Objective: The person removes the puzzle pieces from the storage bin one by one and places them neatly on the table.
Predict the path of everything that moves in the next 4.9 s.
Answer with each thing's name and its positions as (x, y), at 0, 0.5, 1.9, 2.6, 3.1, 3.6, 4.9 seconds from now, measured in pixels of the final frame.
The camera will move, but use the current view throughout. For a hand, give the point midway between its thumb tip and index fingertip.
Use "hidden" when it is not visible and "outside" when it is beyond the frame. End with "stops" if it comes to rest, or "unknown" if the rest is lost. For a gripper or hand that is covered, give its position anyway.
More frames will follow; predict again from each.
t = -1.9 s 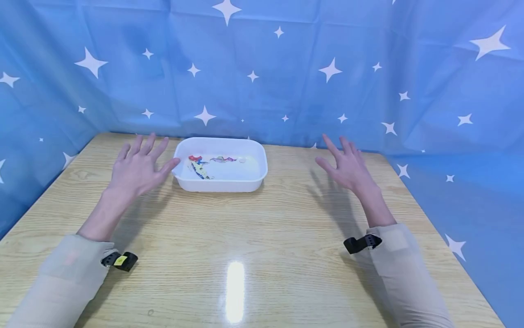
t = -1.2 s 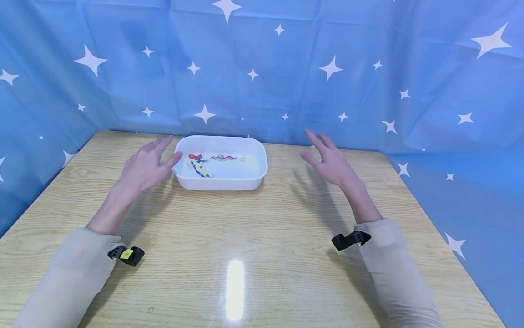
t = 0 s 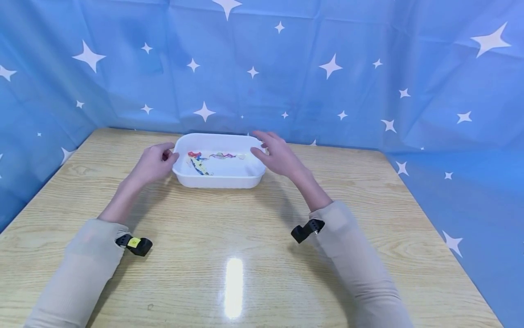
white plastic storage bin: (219, 160) (228, 163) (236, 165) stops
large yellow and blue puzzle piece: (199, 167) (199, 167) (210, 171) (215, 160) (230, 152) (246, 143) (292, 154)
left hand: (183, 152) (192, 154) (200, 155) stops
right hand: (257, 141) (243, 150) (223, 176) (227, 168) (242, 156) (259, 149) (306, 157)

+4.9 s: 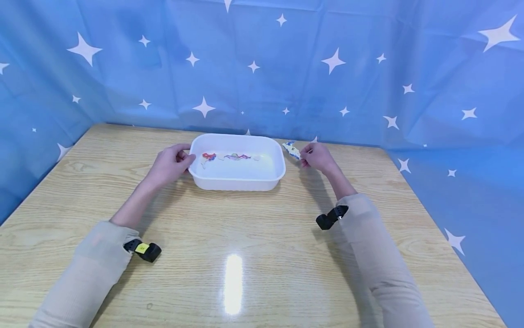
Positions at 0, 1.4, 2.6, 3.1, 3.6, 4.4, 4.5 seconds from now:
right hand: (308, 155) (308, 149) (264, 147) (259, 149) (259, 161) (254, 163) (253, 161)

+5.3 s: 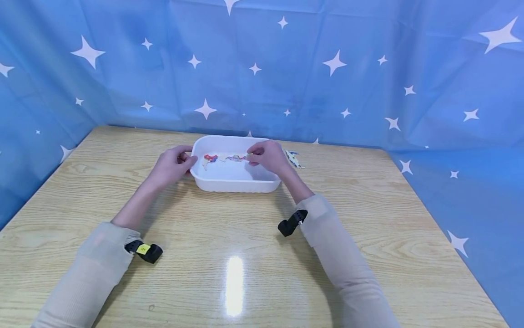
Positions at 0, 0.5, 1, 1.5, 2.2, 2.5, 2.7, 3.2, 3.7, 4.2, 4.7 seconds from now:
small green puzzle piece: (250, 156) (256, 145) (267, 141) (288, 142) (308, 156) (308, 160) stops
right hand: (253, 155) (263, 143) (275, 141) (296, 141) (317, 154) (318, 158) (318, 159) (319, 159) (317, 153) (305, 143) (279, 142)

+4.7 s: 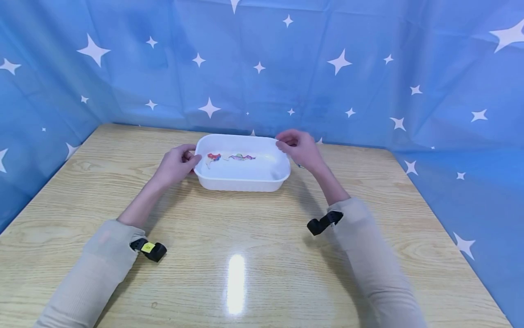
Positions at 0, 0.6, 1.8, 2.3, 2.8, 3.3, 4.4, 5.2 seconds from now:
small pink puzzle piece: (251, 158) (251, 158) (249, 160) (247, 158) (250, 149) (263, 147) (313, 157) (320, 164)
right hand: (283, 141) (264, 147) (258, 162) (256, 161) (259, 153) (270, 150) (323, 159) (331, 163)

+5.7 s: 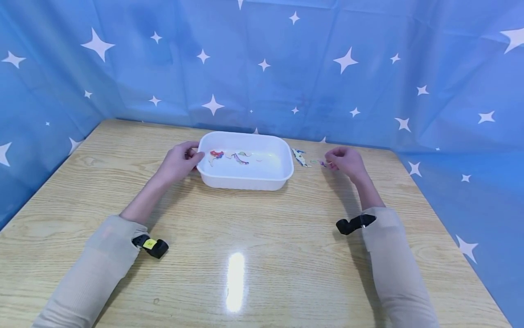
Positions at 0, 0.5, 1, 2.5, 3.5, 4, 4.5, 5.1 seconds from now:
tiny pale puzzle piece: (259, 160) (259, 160) (259, 160) (257, 161) (254, 155) (263, 150) (283, 145) (317, 154)
right hand: (333, 155) (318, 144) (287, 140) (265, 160) (260, 155) (269, 150) (290, 144) (326, 151)

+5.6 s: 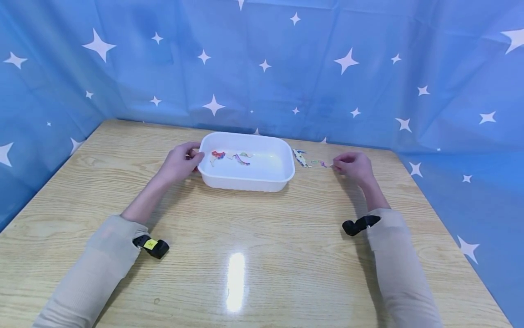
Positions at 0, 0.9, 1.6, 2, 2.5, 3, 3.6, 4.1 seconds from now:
right hand: (341, 161) (342, 160) (319, 143) (294, 139) (269, 146) (259, 150) (255, 159) (257, 159)

